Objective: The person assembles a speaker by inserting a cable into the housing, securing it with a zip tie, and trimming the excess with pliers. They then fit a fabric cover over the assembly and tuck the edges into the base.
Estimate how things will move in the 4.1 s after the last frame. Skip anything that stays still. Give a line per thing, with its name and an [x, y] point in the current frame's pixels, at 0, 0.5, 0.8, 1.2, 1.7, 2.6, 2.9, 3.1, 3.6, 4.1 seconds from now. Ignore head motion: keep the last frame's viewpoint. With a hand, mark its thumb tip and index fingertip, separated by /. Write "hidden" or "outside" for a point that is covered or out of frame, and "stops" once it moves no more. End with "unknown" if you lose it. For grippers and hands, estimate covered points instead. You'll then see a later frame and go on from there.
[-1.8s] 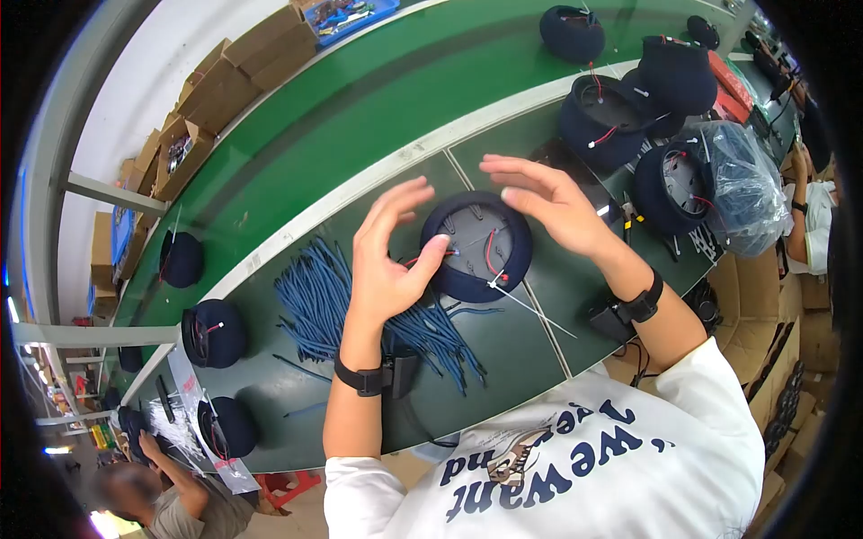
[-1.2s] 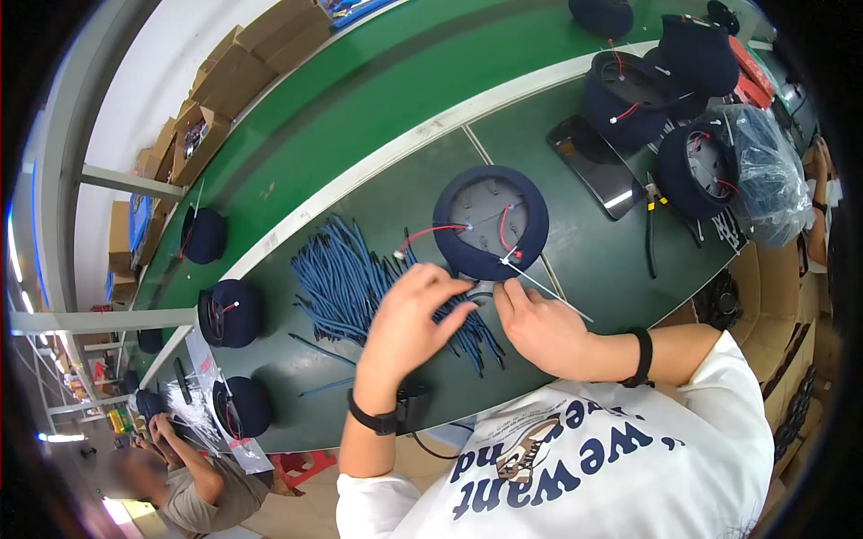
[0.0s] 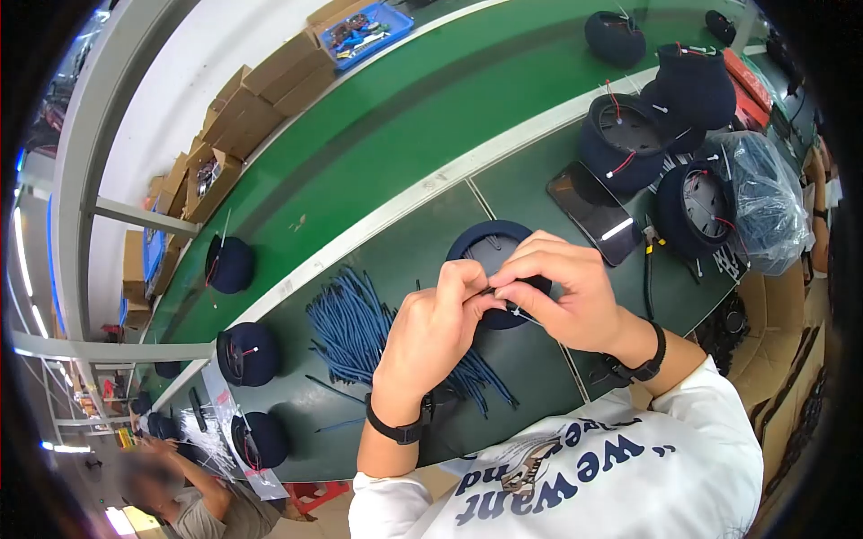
navy fabric-covered round speaker housing: [495, 263] [497, 277] [517, 296] [508, 283] [496, 278] [475, 276] [454, 254] [369, 159] [427, 113] [427, 113]
navy fabric-covered round speaker housing: [229, 264] [229, 264] [229, 264] [229, 264] [229, 264] [229, 264] [229, 264] [229, 264] [271, 221] [496, 269]
short blue braided cord: [494, 288] [573, 265] [567, 321] [552, 321] [538, 301] [524, 298] [494, 270] [368, 140] [430, 89] [430, 89]
left hand: [497, 298]/[474, 273] [496, 353]/[478, 267] [506, 361]/[505, 284] [503, 325]/[501, 300] [505, 324]/[495, 296] [492, 315]/[476, 311] [480, 293]/[427, 259] [424, 166]/[349, 134] [288, 218]/[237, 209] [456, 319]/[501, 226]
right hand: [507, 288]/[500, 280] [535, 271]/[527, 262] [543, 332]/[545, 322] [533, 334]/[533, 323] [536, 312]/[529, 301] [536, 332]/[520, 314] [558, 297]/[552, 284] [509, 306]/[507, 295] [495, 323]/[502, 312] [549, 244]/[538, 218]

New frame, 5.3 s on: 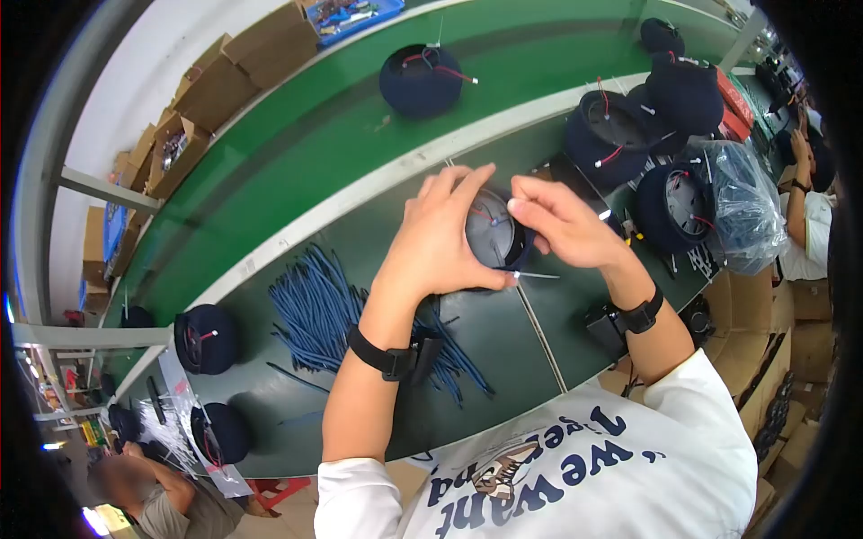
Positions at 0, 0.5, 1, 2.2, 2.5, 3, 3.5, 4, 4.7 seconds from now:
navy fabric-covered round speaker housing: [488, 232] [487, 232] [488, 234] [511, 226] [511, 226] [511, 226] [511, 226] [486, 238] [479, 246]
left hand: [501, 271]/[487, 166] [461, 196]/[450, 179] [441, 181]/[437, 179] [477, 306]/[476, 295] [479, 303]/[481, 293] [499, 291]/[512, 278] [449, 304]/[416, 224] [478, 304]/[466, 229] [471, 289]/[437, 200]
right hand: [508, 196]/[532, 215] [486, 187]/[514, 186] [497, 189]/[508, 187] [527, 286]/[527, 272] [520, 288]/[517, 273] [515, 288]/[519, 287] [549, 257]/[538, 211] [497, 305]/[475, 217] [484, 262]/[472, 210]

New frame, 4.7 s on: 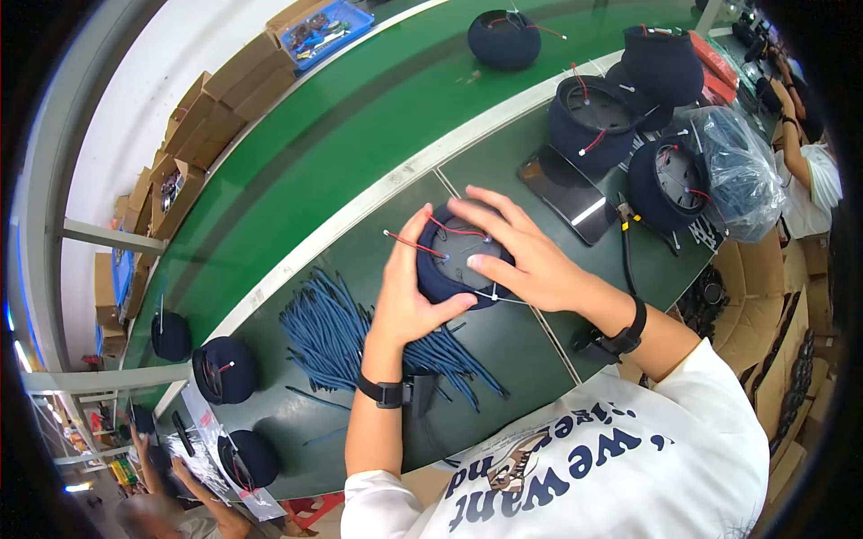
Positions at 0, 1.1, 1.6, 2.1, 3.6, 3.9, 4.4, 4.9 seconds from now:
navy fabric-covered round speaker housing: [462, 256] [469, 250] [472, 249] [476, 250] [472, 231] [472, 231] [472, 231] [484, 249]
short blue braided cord: hidden hidden hidden hidden [481, 267] [495, 252] [490, 260] [555, 232]
left hand: [471, 294]/[426, 212] [483, 313]/[429, 205] [469, 309]/[414, 211] [487, 298]/[448, 216] [447, 279]/[444, 270] [465, 257]/[455, 236] [474, 269]/[470, 251] [480, 315]/[443, 218]
right hand: [478, 268]/[460, 217] [497, 316]/[482, 192] [498, 305]/[492, 183] [524, 283]/[532, 285] [515, 252]/[497, 242] [496, 259]/[483, 251] [491, 266]/[488, 252] [524, 229]/[514, 215]

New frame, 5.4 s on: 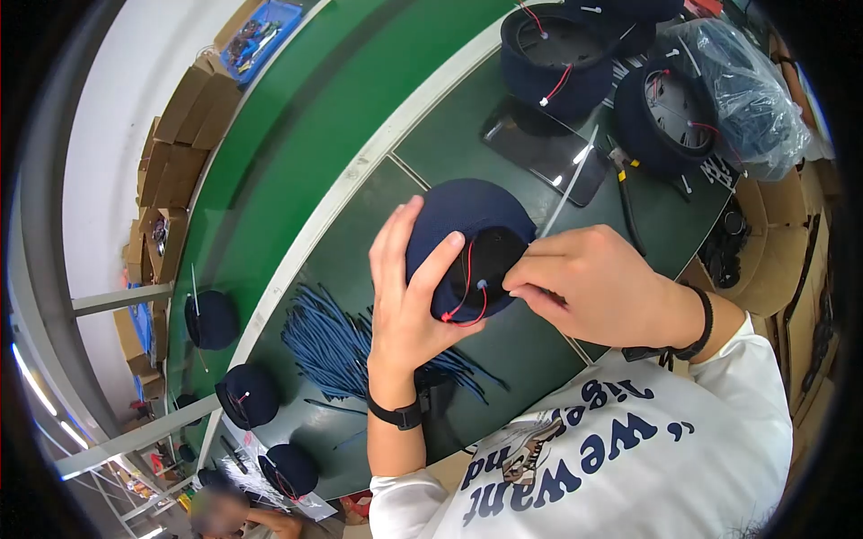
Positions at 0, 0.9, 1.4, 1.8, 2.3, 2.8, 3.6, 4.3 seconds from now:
navy fabric-covered round speaker housing: [471, 251] [439, 248] [410, 257] [254, 191] [324, 44] stops
navy fabric-covered round speaker housing: [212, 319] [212, 319] [212, 319] [212, 319] [222, 289] [396, 265] [366, 261] [366, 261]
short blue braided cord: [546, 292] [524, 300] [483, 292] [237, 168] [335, 4] stops
left hand: [486, 305]/[459, 230] [467, 287]/[455, 269] [459, 294]/[412, 264] [349, 150]/[265, 149] [245, 280]/[193, 275] [423, 310]/[402, 202] [432, 311]/[428, 302] [439, 302]/[431, 297]
right hand: [528, 294]/[522, 287] [507, 297]/[493, 282] [506, 287]/[489, 276] [479, 289]/[480, 284] [478, 296]/[476, 287] [478, 273]/[456, 262] [460, 281]/[448, 273] [468, 275]/[458, 265]

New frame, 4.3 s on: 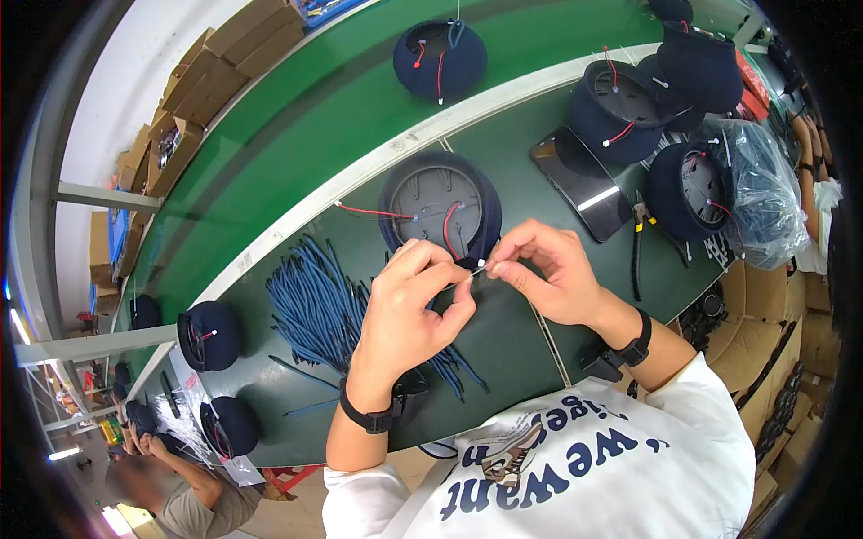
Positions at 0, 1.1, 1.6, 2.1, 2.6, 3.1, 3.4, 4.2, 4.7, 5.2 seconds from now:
navy fabric-covered round speaker housing: [440, 210] [440, 210] [440, 210] [440, 210] [440, 210] [443, 226] [445, 232] [435, 233] [441, 230] [445, 231]
left hand: [464, 286]/[463, 277] [458, 295]/[456, 289] [457, 294]/[459, 283] [477, 277]/[482, 266] [420, 307]/[373, 235] [461, 294]/[412, 174] [464, 299]/[429, 190] [402, 233]/[382, 195] [461, 286]/[471, 271] [422, 287]/[383, 254]
right hand: [499, 268]/[494, 256] [489, 271]/[486, 252] [488, 278]/[480, 260] [495, 281]/[501, 273] [526, 248]/[519, 178] [477, 295]/[473, 161] [476, 290]/[456, 168] [469, 229]/[467, 180] [501, 307]/[509, 300] [493, 209]/[480, 162]

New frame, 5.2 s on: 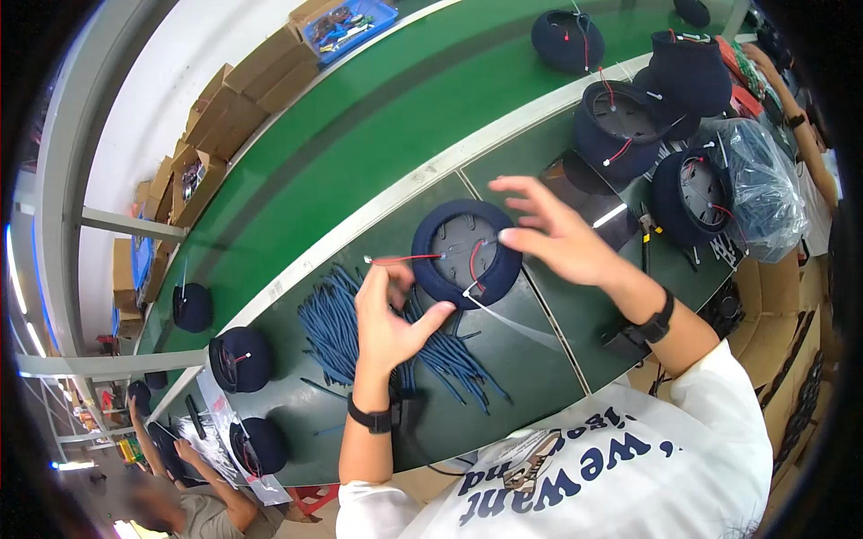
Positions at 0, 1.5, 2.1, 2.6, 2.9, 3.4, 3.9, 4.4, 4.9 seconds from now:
navy fabric-covered round speaker housing: [467, 255] [475, 259] [472, 237] [472, 237] [472, 237] [472, 237] [472, 237] [472, 237] [500, 276]
short blue braided cord: hidden hidden hidden hidden [513, 320] [535, 218] [513, 267] [473, 280] [560, 267]
left hand: [448, 307]/[411, 279] [479, 316]/[439, 222] [430, 341]/[426, 319] [416, 338]/[414, 329] [481, 319]/[479, 310] [497, 265]/[499, 250] [468, 275]/[463, 254] [477, 291]/[453, 256] [490, 345]/[471, 248]
right hand: [508, 233]/[494, 190] [496, 297]/[485, 205] [504, 259]/[505, 180] [528, 408]/[532, 396] [528, 285]/[482, 280] [539, 220]/[502, 224] [503, 267]/[486, 248] [495, 289]/[478, 280] [543, 276]/[530, 265]

